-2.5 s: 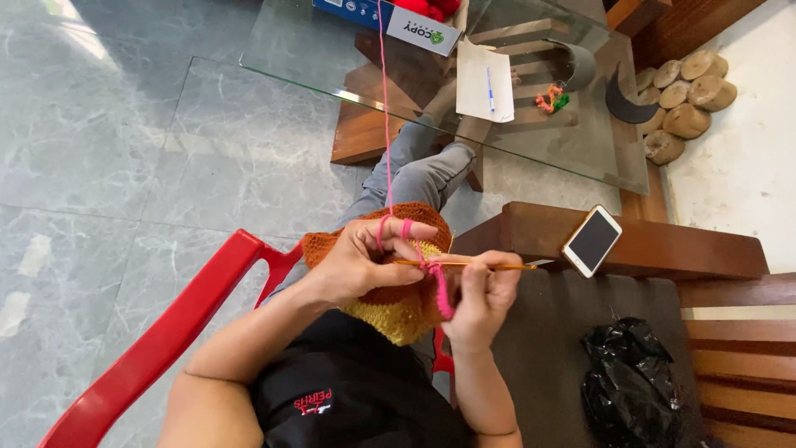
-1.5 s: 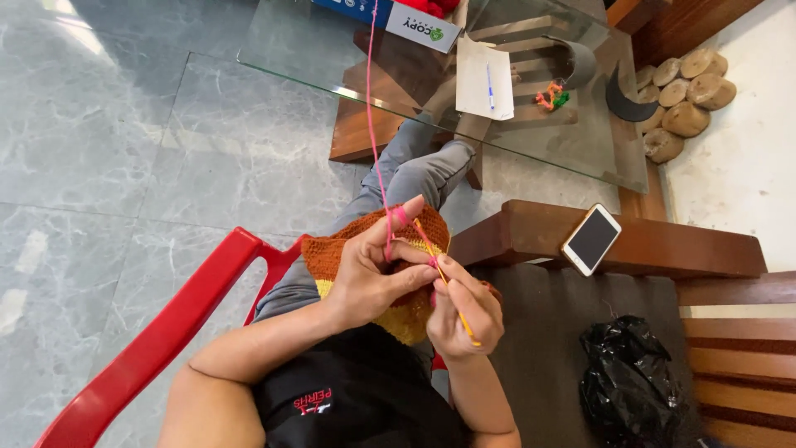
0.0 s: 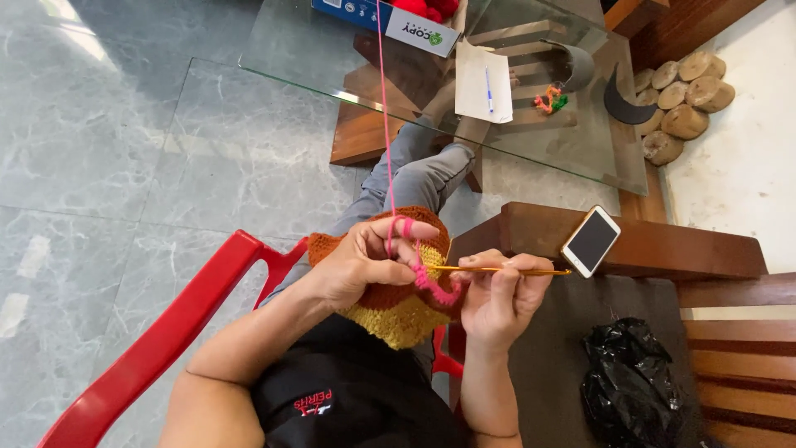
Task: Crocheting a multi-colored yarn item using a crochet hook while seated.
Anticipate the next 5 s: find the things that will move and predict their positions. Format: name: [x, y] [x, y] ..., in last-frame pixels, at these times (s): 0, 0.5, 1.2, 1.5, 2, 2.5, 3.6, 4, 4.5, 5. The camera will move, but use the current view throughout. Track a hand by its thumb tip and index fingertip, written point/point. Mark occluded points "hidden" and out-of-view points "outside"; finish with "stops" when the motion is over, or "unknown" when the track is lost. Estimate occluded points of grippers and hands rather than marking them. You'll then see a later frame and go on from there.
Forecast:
orange-gold crochet hook: [498, 270] [488, 267] [484, 255] [483, 261] [473, 291] [485, 268] [492, 290] [461, 282] [482, 288] [465, 305]
pink yarn strand: [391, 177] [376, 177] [364, 173] [390, 174] [370, 156] [380, 165] [368, 157] [368, 155] [343, 171] [379, 164]
left hand: [417, 277]/[432, 228] [425, 272]/[432, 226] [412, 251]/[408, 247] [359, 222]/[383, 251] [419, 280]/[382, 167] [412, 279]/[414, 194] [411, 275]/[394, 177] [420, 267]/[373, 173] [387, 225]/[386, 234] [426, 275]/[392, 179]
right hand: [509, 271]/[511, 270] [502, 266]/[502, 266] [491, 250]/[482, 252] [492, 260]/[482, 262] [452, 273]/[455, 272] [488, 269]/[478, 267] [483, 285]/[484, 291] [447, 272]/[452, 272] [470, 285]/[472, 284] [451, 288]/[455, 288]

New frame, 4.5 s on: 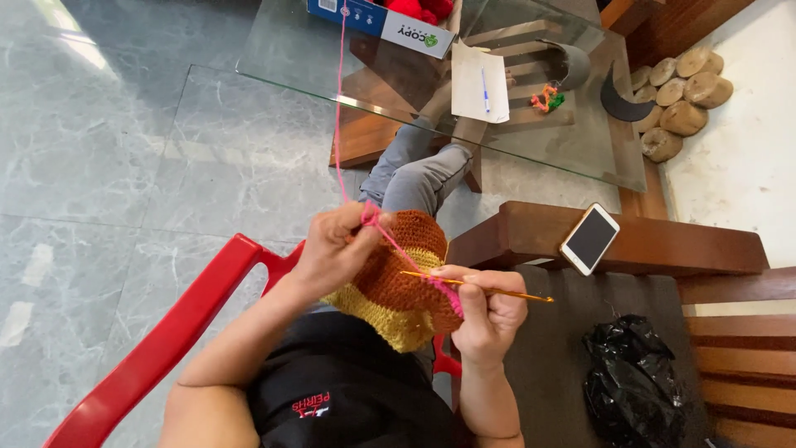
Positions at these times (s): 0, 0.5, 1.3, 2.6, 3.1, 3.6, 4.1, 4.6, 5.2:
orange-gold crochet hook: [479, 286] [462, 303] [474, 296] [485, 282] [457, 287] [472, 271] [486, 279] [482, 305] [452, 295]
brown and yellow crocheted hat: [400, 281] [397, 278] [389, 280] [385, 284] stops
pink yarn strand: [340, 172] [374, 165] [368, 170] [377, 179] [378, 177] [374, 180] [366, 183] [368, 179] [374, 176]
left hand: [384, 225]/[383, 234] [423, 274]/[388, 180] [404, 279]/[412, 200] [408, 281]/[427, 219] [433, 277]/[430, 205] [404, 270]/[419, 222] [408, 264]/[421, 229] [409, 268]/[419, 223] [412, 281]/[417, 214]
right hand: [467, 283]/[468, 282] [447, 287]/[452, 287] [474, 290]/[474, 296] [492, 284]/[487, 282] [450, 283]/[453, 282] [482, 273]/[478, 270] [480, 278]/[483, 280] [477, 291]/[480, 298] [441, 291]/[448, 292]

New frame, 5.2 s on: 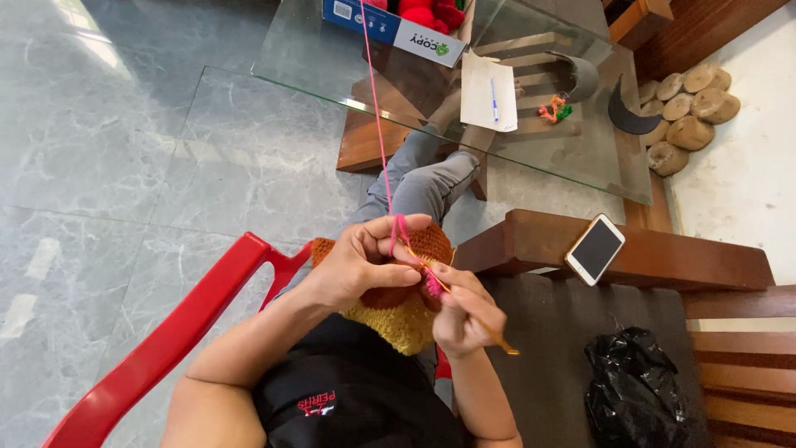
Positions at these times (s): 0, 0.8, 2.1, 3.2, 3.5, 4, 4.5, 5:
orange-gold crochet hook: [460, 299] [494, 298] [489, 275] [455, 292] [473, 298] [499, 283] [467, 282] [470, 304]
pink yarn strand: [387, 179] [384, 181] [361, 179] [397, 166] [393, 167] [394, 167] [381, 166] [399, 167]
left hand: [420, 283]/[427, 218] [419, 275]/[424, 222] [421, 270]/[417, 257] [446, 284]/[404, 188] [438, 294]/[413, 188] [432, 294]/[424, 191] [439, 277]/[400, 185] [427, 276]/[427, 191]
right hand: [450, 294]/[456, 296] [488, 288]/[493, 296] [490, 273]/[489, 273] [445, 285]/[445, 293] [464, 293]/[466, 292] [502, 281]/[501, 282] [450, 278]/[464, 280] [456, 293]/[460, 297]

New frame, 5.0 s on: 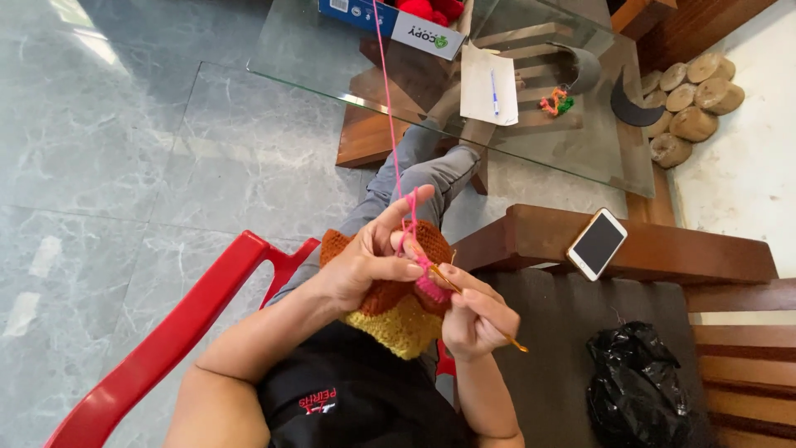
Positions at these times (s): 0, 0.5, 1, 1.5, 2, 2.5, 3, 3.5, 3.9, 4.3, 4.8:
orange-gold crochet hook: [470, 302] [492, 285] [498, 297] [500, 306] [516, 302] [510, 290] [493, 260] [497, 242] [561, 99] [729, 89] [490, 250]
brown and yellow crocheted hat: [393, 291] [394, 294] [396, 295] [398, 295] [402, 297] [403, 299] [406, 296] [402, 295] [454, 225] [528, 116] [431, 229]
pink yarn strand: [397, 164] [395, 174] [401, 180] [384, 173] [395, 179] [394, 178] [365, 180] [371, 194] [356, 161] [405, 50] [368, 176]
left hand: [426, 275]/[426, 188] [416, 279]/[440, 202] [412, 281]/[442, 218] [433, 277]/[432, 204] [421, 280]/[438, 217] [440, 284]/[443, 217] [399, 255]/[401, 238] [368, 301]/[402, 286] [426, 231]/[443, 196] [429, 81]/[418, 79] [379, 251]/[378, 248]
right hand: [455, 292]/[460, 295] [497, 285]/[496, 286] [493, 300]/[500, 296] [490, 303]/[496, 302] [513, 303]/[522, 301] [505, 290]/[504, 287] [491, 258]/[491, 261] [495, 232]/[497, 244] [554, 93]/[553, 96] outside/[764, 75] [489, 247]/[485, 245]

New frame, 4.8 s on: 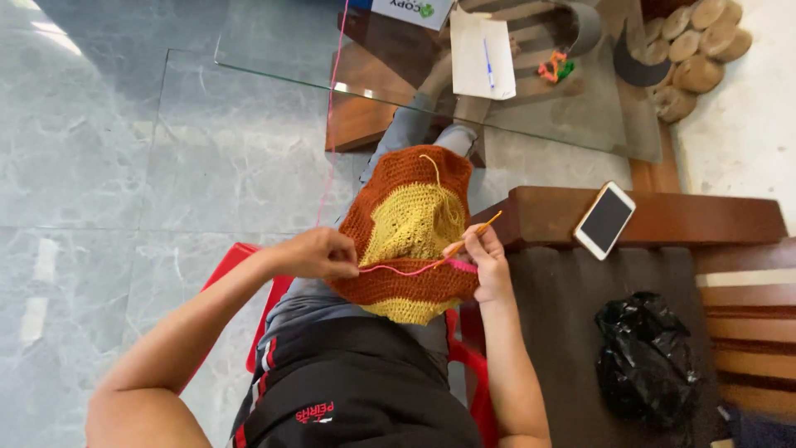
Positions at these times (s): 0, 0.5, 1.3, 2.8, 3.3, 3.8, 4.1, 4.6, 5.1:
orange-gold crochet hook: [473, 238] [463, 245] [482, 247] [447, 287] [468, 275] [414, 295] [471, 305] [420, 301] [471, 305]
brown and yellow crocheted hat: [405, 234] [405, 238] [402, 241] [386, 241] [378, 242] [382, 242] stops
pink yarn strand: [323, 199] [363, 226] [327, 201] [340, 183] [336, 191] [337, 188] [324, 194] [341, 196] [336, 199]
left hand: [356, 275]/[354, 271] [384, 243]/[403, 212] [384, 270]/[373, 287] [406, 296]/[390, 207] [400, 294]/[400, 217] [397, 291]/[393, 217] [394, 292]/[392, 221] [407, 301]/[401, 223] [391, 296]/[399, 243]
right hand: [470, 235]/[466, 233] [462, 243]/[461, 242] [486, 241]/[483, 243] [436, 280]/[441, 278] [460, 267]/[466, 275] [406, 300]/[411, 305] [461, 297]/[466, 306] [409, 305]/[414, 309] [469, 304]/[468, 303]

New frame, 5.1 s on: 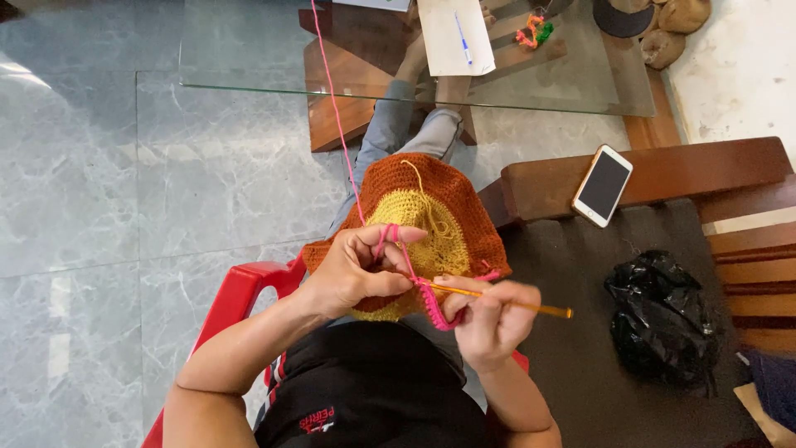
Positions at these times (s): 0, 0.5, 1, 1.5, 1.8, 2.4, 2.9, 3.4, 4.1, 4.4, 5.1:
orange-gold crochet hook: [495, 297] [439, 296] [491, 304] [490, 284] [467, 280] [483, 261] [453, 286] [479, 269] [434, 286] [475, 313] [492, 285]
left hand: [411, 288]/[419, 233] [430, 290]/[417, 218] [408, 301]/[432, 248] [409, 314]/[429, 272] [433, 294]/[429, 235] [389, 269]/[391, 292] [428, 292]/[428, 216] [411, 290]/[425, 236] [424, 282]/[422, 221] [405, 277]/[412, 241] [391, 247]/[391, 244]
right hand: [493, 297]/[491, 296] [425, 291]/[433, 297] [488, 307]/[487, 301] [497, 284]/[492, 282] [471, 278]/[469, 278] [489, 257]/[488, 261] [434, 276]/[444, 284] [487, 266]/[488, 266] [425, 288]/[425, 301] [465, 313]/[477, 310] [495, 282]/[499, 281]

